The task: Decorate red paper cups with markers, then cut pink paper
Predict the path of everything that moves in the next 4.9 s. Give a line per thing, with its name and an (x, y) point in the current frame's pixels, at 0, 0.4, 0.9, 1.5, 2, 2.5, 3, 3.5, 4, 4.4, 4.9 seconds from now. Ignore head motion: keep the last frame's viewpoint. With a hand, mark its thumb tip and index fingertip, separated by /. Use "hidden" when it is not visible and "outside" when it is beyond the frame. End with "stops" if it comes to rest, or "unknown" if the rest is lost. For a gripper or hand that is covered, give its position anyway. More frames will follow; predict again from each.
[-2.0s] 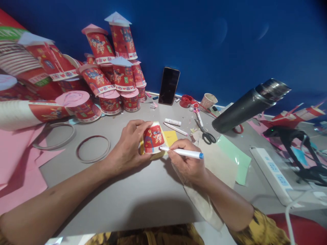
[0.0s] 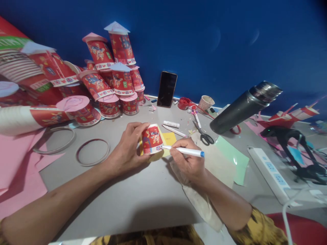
red patterned paper cup: (152, 140) (152, 140) (152, 140) (153, 142) (156, 139) (149, 136) (147, 133) (144, 130) (141, 127) (141, 127) (145, 127)
white marker with blue end: (184, 150) (183, 152) (181, 151) (173, 154) (180, 149) (182, 147) (189, 133) (198, 133) (198, 136) (200, 138) (197, 133)
left hand: (150, 150)/(152, 126) (149, 150)/(152, 126) (148, 150)/(152, 126) (158, 154)/(154, 127) (154, 153)/(150, 124) (148, 146)/(148, 122) (148, 143)/(142, 118) unknown
right hand: (171, 149)/(171, 151) (169, 150)/(169, 154) (169, 150)/(169, 153) (165, 150)/(162, 149) (172, 146)/(173, 143) (174, 144)/(170, 140) (187, 134)/(183, 127) (195, 133)/(193, 127) (195, 135)/(193, 130) (196, 135)/(194, 131) (196, 134)/(193, 124)

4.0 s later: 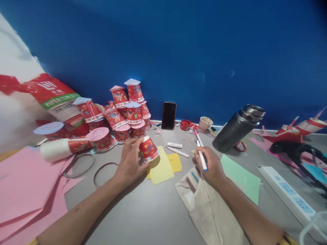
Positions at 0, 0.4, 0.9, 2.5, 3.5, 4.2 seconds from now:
white marker with blue end: (201, 156) (204, 155) (202, 151) (191, 148) (188, 148) (188, 148)
left hand: (148, 157)/(144, 138) (148, 157)/(143, 138) (152, 159)/(143, 141) (149, 150)/(137, 137) (150, 157)/(142, 139) (153, 163)/(146, 139)
right hand: (198, 155)/(195, 150) (199, 155)/(196, 151) (199, 154)/(195, 145) (190, 150)/(186, 147) (197, 137)/(200, 141) (182, 165)/(177, 149)

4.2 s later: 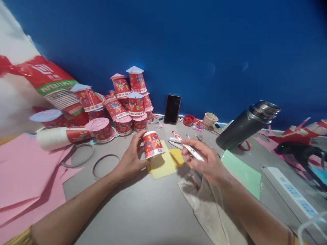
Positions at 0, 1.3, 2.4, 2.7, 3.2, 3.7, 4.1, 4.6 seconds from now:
red patterned paper cup: (153, 145) (153, 148) (156, 152) stops
white marker with red tip: (188, 148) (182, 139) (186, 162) (186, 164) (182, 167) stops
left hand: (155, 157)/(148, 133) (155, 158)/(149, 136) (159, 163)/(155, 140) (159, 162)/(155, 140) (156, 162)/(155, 140) stops
right hand: (186, 162)/(181, 144) (179, 139)/(174, 134) (174, 159)/(175, 162) (173, 162)/(173, 163) (171, 163)/(170, 166) stops

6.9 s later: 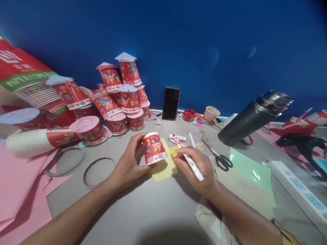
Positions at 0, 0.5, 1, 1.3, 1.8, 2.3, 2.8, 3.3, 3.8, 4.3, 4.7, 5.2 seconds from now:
red patterned paper cup: (154, 148) (159, 152) (156, 155) stops
white marker with red tip: (189, 159) (182, 164) (185, 169) (187, 173) (184, 175) (184, 175) (183, 174) (184, 173) (186, 173) (185, 172) (183, 175) (188, 174)
left hand: (157, 161)/(148, 136) (159, 168)/(153, 139) (160, 169)/(158, 139) (156, 165)/(156, 138) stops
right hand: (178, 159)/(176, 155) (173, 164)/(169, 164) (175, 168)/(168, 165) (176, 169)/(171, 172) (173, 173)/(168, 174) (172, 173)/(168, 174) (173, 171)/(168, 173) (173, 169)/(169, 173) (174, 169)/(170, 173) (174, 169)/(171, 172) (172, 173)/(167, 176) (175, 170)/(171, 173)

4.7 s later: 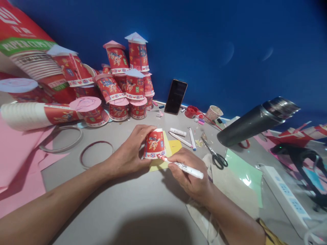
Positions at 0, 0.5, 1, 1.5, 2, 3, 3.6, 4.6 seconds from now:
white marker with red tip: (182, 167) (187, 166) (193, 160) (185, 163) (188, 163) (184, 164) (185, 163) (186, 163)
right hand: (171, 163)/(166, 165) (175, 161)/(170, 163) (181, 154)/(176, 157) (176, 160)/(173, 161) (177, 159)/(176, 160) (175, 161)/(172, 162) (175, 159)/(173, 161) (176, 159)/(175, 161)

